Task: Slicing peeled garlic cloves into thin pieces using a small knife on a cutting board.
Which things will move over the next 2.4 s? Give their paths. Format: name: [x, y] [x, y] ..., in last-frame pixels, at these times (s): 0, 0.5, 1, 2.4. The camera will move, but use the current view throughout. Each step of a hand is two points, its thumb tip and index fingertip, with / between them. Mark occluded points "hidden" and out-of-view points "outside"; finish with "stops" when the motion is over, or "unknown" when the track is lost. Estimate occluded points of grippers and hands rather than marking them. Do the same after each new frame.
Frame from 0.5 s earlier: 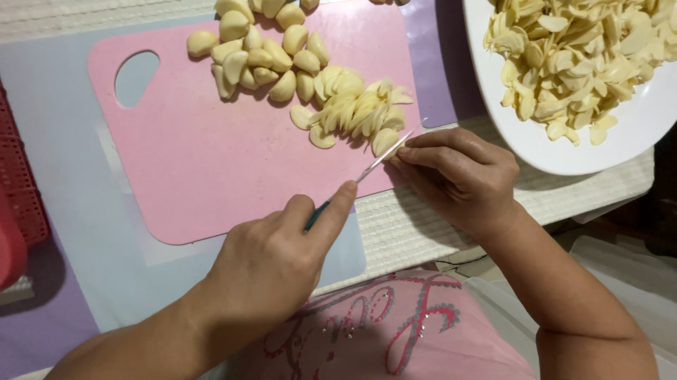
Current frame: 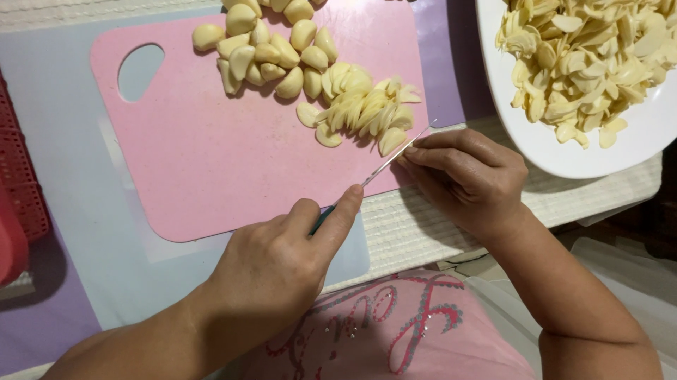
small knife with teal handle: [369, 179] [370, 178] [381, 167] [371, 179]
left hand: [297, 247]/[352, 190] [308, 236]/[360, 186] [326, 223]/[369, 177] [305, 242]/[357, 188]

